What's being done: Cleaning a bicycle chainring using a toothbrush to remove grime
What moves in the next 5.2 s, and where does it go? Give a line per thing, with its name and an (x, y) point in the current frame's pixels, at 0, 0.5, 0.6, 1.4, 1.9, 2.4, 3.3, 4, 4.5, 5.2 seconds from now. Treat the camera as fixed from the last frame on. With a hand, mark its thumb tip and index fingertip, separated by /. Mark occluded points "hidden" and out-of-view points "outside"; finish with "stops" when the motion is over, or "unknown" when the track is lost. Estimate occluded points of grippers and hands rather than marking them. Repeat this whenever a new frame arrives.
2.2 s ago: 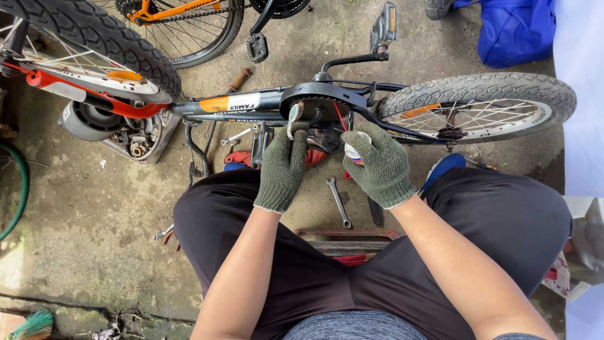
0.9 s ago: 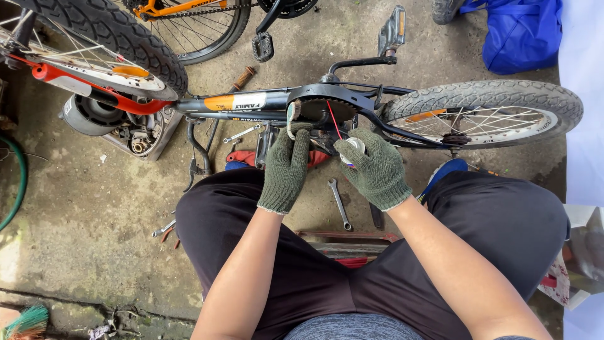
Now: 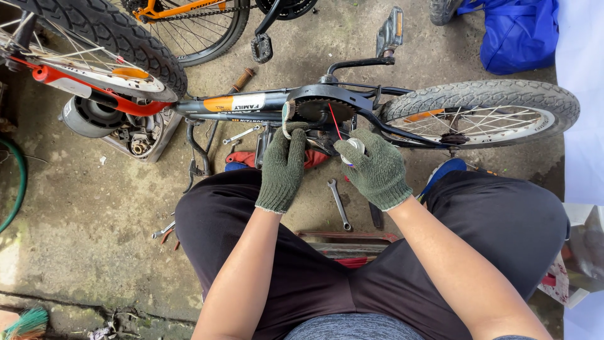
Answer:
small spray can with red straw: (352, 151) (363, 153) (365, 153) (352, 151) (363, 153) (332, 178) (322, 183) (323, 189) stops
white and teal toothbrush: (285, 123) (285, 121) (285, 121) (282, 122) (278, 123) (283, 115) (298, 114) (297, 121) (310, 125) (345, 138)
left hand: (302, 131)/(306, 127) (302, 131)/(307, 124) (302, 130)/(306, 123) (300, 131)/(306, 125) (299, 131)/(301, 128) (299, 122)/(308, 116) (317, 120)/(321, 121) (311, 133)/(311, 129) (330, 134)/(330, 130) (280, 133)/(285, 121)
right hand: (346, 156)/(335, 141) (355, 159)/(346, 142) (356, 159)/(346, 143) (340, 155)/(332, 140) (352, 156)/(371, 134) (329, 191)/(329, 177) (327, 204)/(320, 182) (326, 204)/(323, 178) (322, 183)/(332, 160) (358, 152)/(361, 144)

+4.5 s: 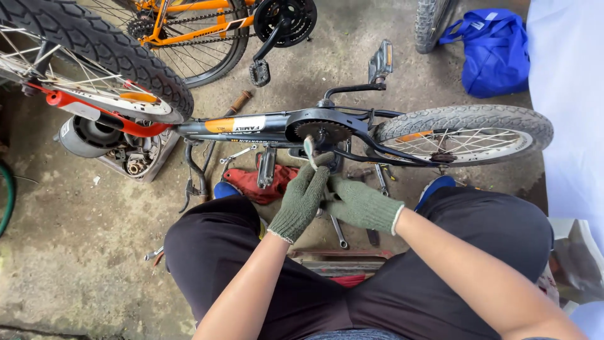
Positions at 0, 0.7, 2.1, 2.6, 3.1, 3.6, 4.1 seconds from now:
white and teal toothbrush: (311, 158) (343, 166) (340, 161) (348, 164) (342, 172) (331, 177) (342, 165)
left hand: (331, 167)/(330, 162) (283, 166)/(288, 154) (271, 156)/(275, 148) (269, 155)/(274, 146) (274, 156)/(279, 148) (280, 155)/(284, 148) (284, 151)/(290, 146)
right hand: (322, 212)/(332, 189) (356, 179)/(358, 171) (359, 172)/(360, 170) (359, 171)/(364, 168) (349, 182)/(357, 183) (338, 190)/(347, 190) (347, 175)/(352, 176)

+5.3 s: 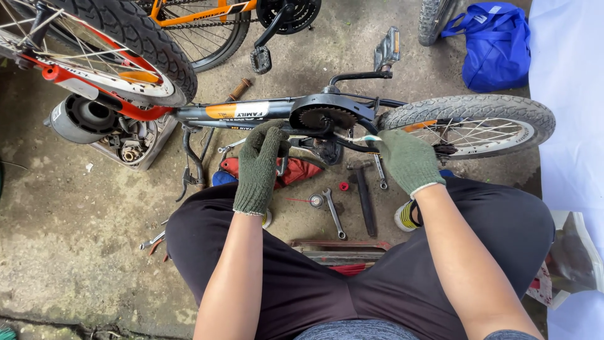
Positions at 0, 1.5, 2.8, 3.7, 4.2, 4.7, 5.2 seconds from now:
white and teal toothbrush: (366, 138) (366, 135) (377, 138) (369, 129) (366, 132) (365, 126) (366, 122)
right hand: (380, 144)/(384, 142) (382, 142)/(384, 136) (395, 141)/(395, 137) (383, 134)/(384, 126) (377, 137)/(376, 132) (377, 132)/(382, 122) (382, 128)/(384, 121)

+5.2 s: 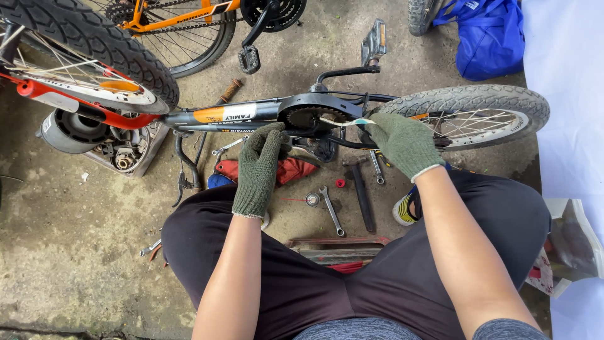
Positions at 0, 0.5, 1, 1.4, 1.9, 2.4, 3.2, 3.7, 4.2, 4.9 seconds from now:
white and teal toothbrush: (355, 122) (351, 122) (344, 120) (338, 126) (345, 125) (350, 124) (333, 129) (334, 133) (330, 131) (331, 137)
right hand: (371, 127)/(373, 120) (367, 130)/(369, 122) (360, 125)/(362, 118) (351, 131)/(358, 123) (358, 128)/(364, 123) (364, 131)/(370, 125) (345, 137)/(352, 134) (347, 141)/(353, 135) (340, 139)/(349, 135) (344, 145)/(348, 141)

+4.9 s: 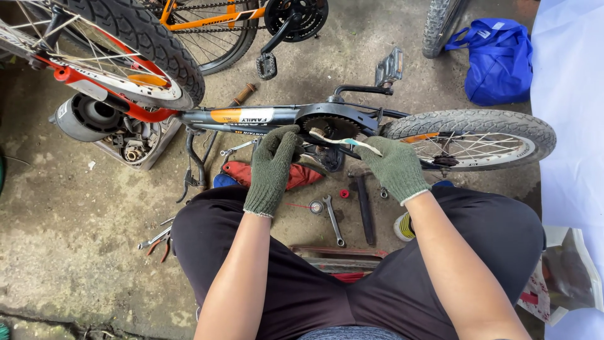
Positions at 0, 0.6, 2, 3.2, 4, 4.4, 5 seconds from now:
white and teal toothbrush: (346, 142) (349, 135) (345, 138) (367, 135) (352, 134) (368, 130) (359, 136)
left hand: (292, 135)/(295, 129) (289, 133)/(294, 127) (293, 136)/(295, 131) (295, 163)/(275, 133) (284, 139)/(277, 127) (296, 141)/(294, 135) (297, 142)/(299, 137)
right hand: (359, 151)/(363, 147) (360, 144)/(365, 141) (357, 146)/(364, 146) (375, 145)/(387, 142) (365, 137)/(372, 143) (380, 143)/(390, 138) (369, 143)/(380, 138)

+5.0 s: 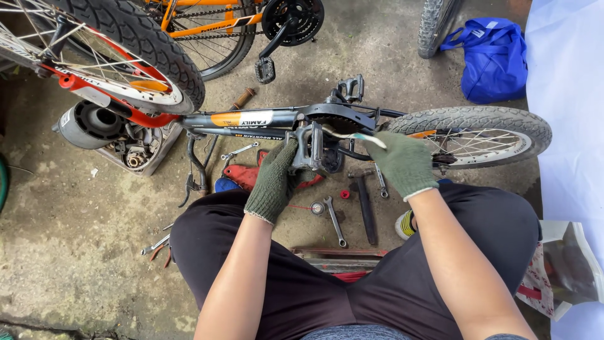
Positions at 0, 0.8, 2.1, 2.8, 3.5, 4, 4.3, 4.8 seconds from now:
white and teal toothbrush: (356, 136) (360, 133) (416, 134) (392, 127) (395, 121) (389, 116) (386, 131) (380, 143)
left hand: (295, 143)/(297, 139) (306, 145)/(321, 147) (359, 165)/(371, 164) (366, 156)/(369, 152) (366, 156)/(369, 150) (360, 157)/(347, 133) (379, 165)/(366, 145) (375, 175)/(363, 158)
right hand: (366, 143)/(376, 137) (371, 143)/(380, 134) (435, 144)/(436, 139) (406, 138)/(404, 126) (409, 133)/(409, 120) (403, 128)/(405, 117) (408, 141)/(408, 130) (396, 145)/(396, 140)

